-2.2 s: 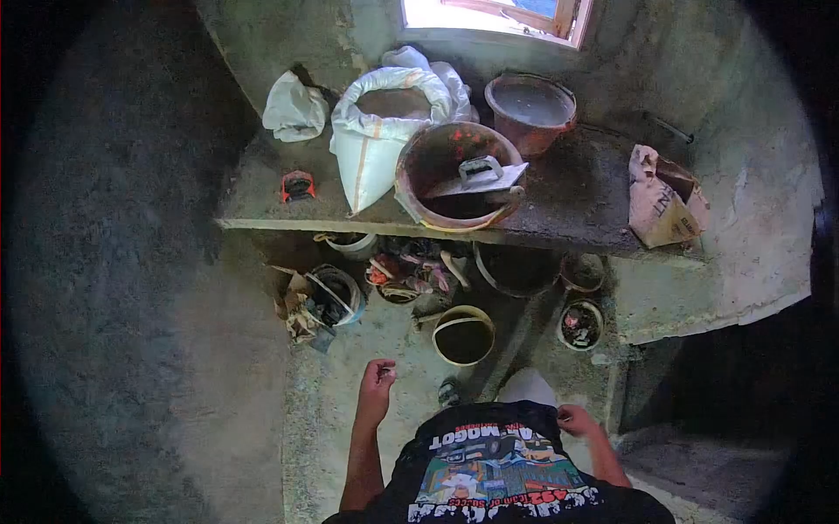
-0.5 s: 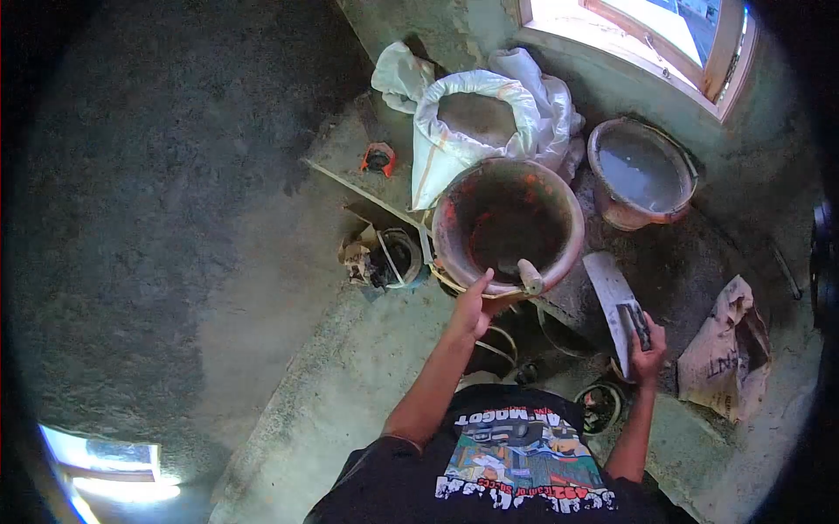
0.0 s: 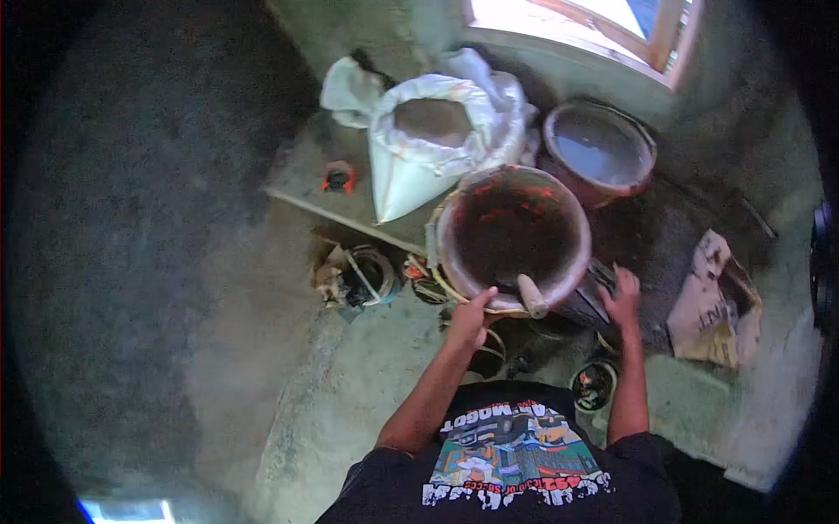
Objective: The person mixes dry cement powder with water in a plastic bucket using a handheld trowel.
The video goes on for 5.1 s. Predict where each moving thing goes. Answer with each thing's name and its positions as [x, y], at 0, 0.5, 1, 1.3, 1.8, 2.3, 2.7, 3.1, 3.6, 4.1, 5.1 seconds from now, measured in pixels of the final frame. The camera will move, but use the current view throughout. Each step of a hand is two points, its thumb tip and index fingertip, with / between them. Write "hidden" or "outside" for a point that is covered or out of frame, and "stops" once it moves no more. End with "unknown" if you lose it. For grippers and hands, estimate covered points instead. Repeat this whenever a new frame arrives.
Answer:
red plastic mixing bucket with yellow handle: [513, 241] [526, 251] [549, 256] [613, 278] [677, 267] [668, 253] [658, 254] stops
flat rectangular plastering trowel: [596, 293] [598, 267] stops
pointed trowel with wooden handle: [528, 291] [533, 297] [581, 298] [653, 331] [712, 298] [717, 280] [713, 252] [640, 166] [632, 161] [635, 167] [689, 200]
left hand: [490, 288]/[493, 290] [504, 305]/[507, 303] [505, 307]/[506, 300] [557, 319]/[559, 309] [642, 289]/[637, 284] [636, 272]/[633, 272] [628, 259]/[622, 260] [609, 245]/[609, 256] [570, 271]/[573, 279] [582, 261]/[586, 268] [544, 250]/[552, 255]
right hand: [605, 286]/[615, 265] [527, 319]/[546, 311] [590, 369]/[599, 337] [639, 394]/[662, 377] [712, 347]/[718, 338] [722, 327]/[726, 316] [730, 298]/[729, 288] [655, 176]/[655, 182] [649, 167]/[658, 174] [662, 176]/[664, 182] [721, 235]/[724, 224]

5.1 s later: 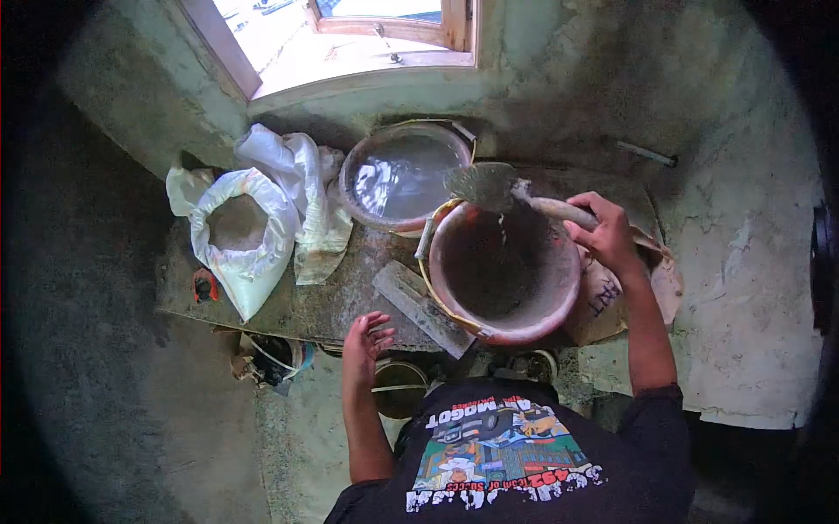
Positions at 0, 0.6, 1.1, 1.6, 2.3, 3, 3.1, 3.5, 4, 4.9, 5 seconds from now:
pointed trowel with wooden handle: [522, 193] [446, 170] [456, 169] [531, 215] [450, 168] [459, 170] [472, 176] [541, 228] [459, 163] [481, 175] [500, 187]
left hand: [361, 319]/[378, 315] [346, 345]/[361, 338] [354, 337]/[369, 331] [389, 323]/[406, 320] [357, 340]/[373, 334] [358, 338]/[374, 333] [363, 334]/[380, 329] [376, 324]/[393, 321] [372, 331]/[389, 327] [375, 326]/[392, 323] [379, 322]/[397, 319]
right hand: [568, 226]/[573, 207] [472, 176]/[480, 166] [494, 175]/[499, 177] [577, 246]/[583, 230] [478, 178]/[486, 167] [502, 176]/[506, 175] [521, 186]/[524, 183] [586, 265]/[593, 245] [491, 179]/[500, 167] [531, 188]/[532, 185] [554, 207]/[556, 199]

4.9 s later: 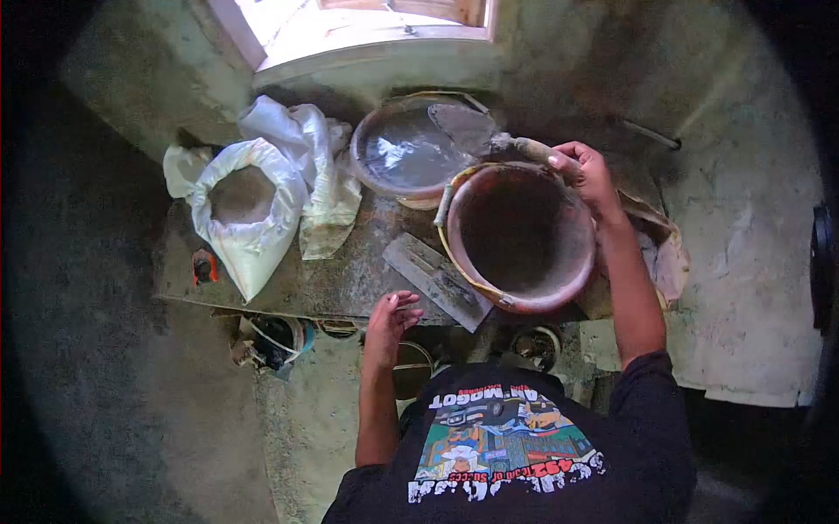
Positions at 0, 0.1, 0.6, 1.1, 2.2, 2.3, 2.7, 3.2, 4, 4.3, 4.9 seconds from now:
pointed trowel with wooden handle: [502, 143] [522, 154] [571, 192] [467, 128] [534, 130] [550, 139] [580, 189] [606, 210] [673, 251] [653, 231] [649, 241]
left hand: [392, 297]/[409, 295] [397, 292]/[414, 290] [413, 290]/[428, 289] [390, 308]/[405, 305] [408, 306]/[422, 305] [418, 305]/[431, 303] [506, 318]/[487, 290] [495, 302]/[488, 292] [503, 313]/[480, 300] [541, 344]/[540, 345] [585, 304]/[566, 286]
right hand: [552, 156]/[551, 154] [576, 174]/[575, 168] [604, 238]/[615, 217] [493, 140]/[503, 128] [580, 157]/[581, 155] [599, 171]/[600, 165] [621, 243]/[633, 219] [631, 270]/[648, 255] [685, 282]/[692, 266] [667, 256]/[670, 239] [668, 263]/[664, 251]

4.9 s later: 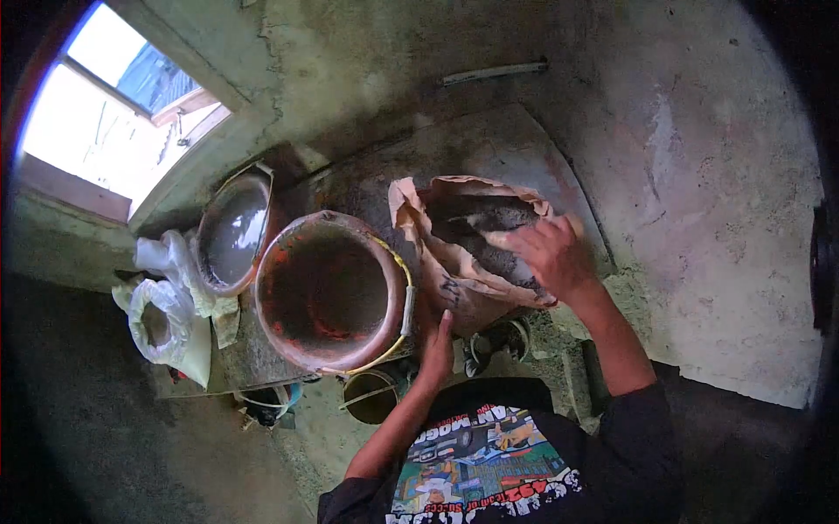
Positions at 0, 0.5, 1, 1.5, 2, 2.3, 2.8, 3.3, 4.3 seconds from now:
pointed trowel with wooden handle: [482, 234] [528, 256] [526, 262] [527, 262] [541, 257] [545, 250] [531, 241] [356, 288] [322, 310]
right hand: [528, 252]/[514, 237] [555, 273]/[557, 249] [546, 272]/[559, 259] [552, 276]/[572, 270] [581, 266]/[594, 273] [589, 259]/[599, 268] [593, 250]/[604, 259] [392, 294]/[414, 295] [341, 329]/[357, 314]

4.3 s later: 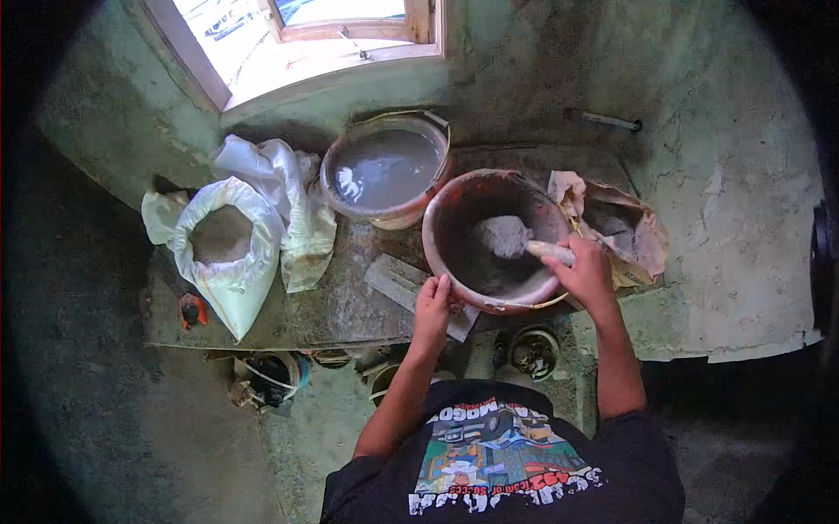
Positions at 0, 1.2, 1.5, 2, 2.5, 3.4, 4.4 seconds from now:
pointed trowel with wooden handle: [527, 244] [596, 214] [676, 228] [650, 237] [634, 240] [639, 240] [611, 223]
left hand: [442, 274]/[452, 285] [432, 280]/[435, 281] [432, 277]/[438, 277] [451, 275]/[441, 275] [439, 278]/[440, 274] [435, 278]/[437, 277] [434, 280]/[446, 286]
right hand: [549, 261]/[564, 250] [632, 247]/[628, 250] [696, 259]/[702, 254] [657, 257]/[660, 242] [641, 253]/[645, 244] [658, 246]/[659, 245] [654, 225]/[648, 224]

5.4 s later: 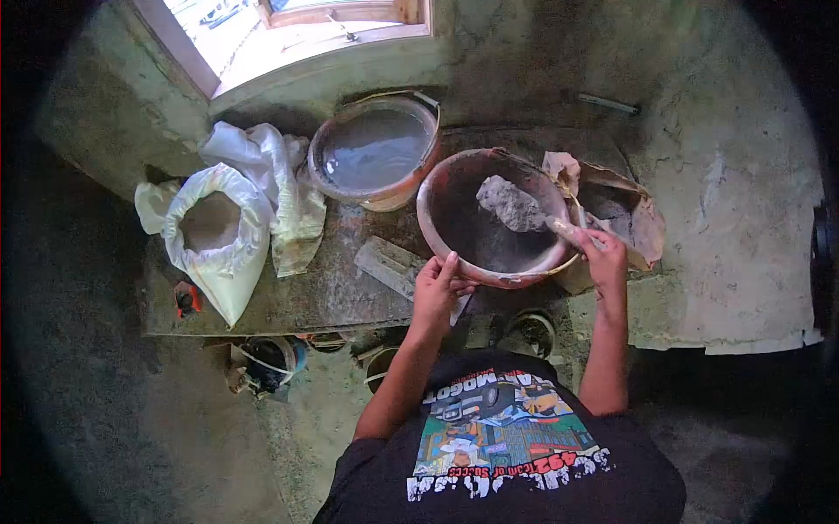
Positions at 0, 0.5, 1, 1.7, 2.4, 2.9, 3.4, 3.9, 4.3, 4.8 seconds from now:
pointed trowel with wooden handle: [545, 221] [526, 225] [533, 226] [535, 229] [582, 203] [646, 207] [657, 229] [648, 236] [647, 242] [643, 237]
left hand: [450, 255]/[456, 266] [441, 258]/[446, 269] [442, 259]/[447, 270] [437, 258]/[446, 270] [436, 262]/[443, 265] [479, 291]/[482, 275] [501, 277]/[499, 264] [497, 287]/[485, 266] [495, 285]/[480, 271] [490, 281]/[492, 270]
right hand: [578, 231]/[580, 232] [577, 231]/[575, 235] [586, 239]/[582, 244] [555, 241]/[563, 230] [601, 235]/[605, 209] [679, 233]/[669, 231] [669, 248]/[672, 235] [653, 255]/[656, 246] [661, 252]/[661, 253] [674, 247]/[668, 252]

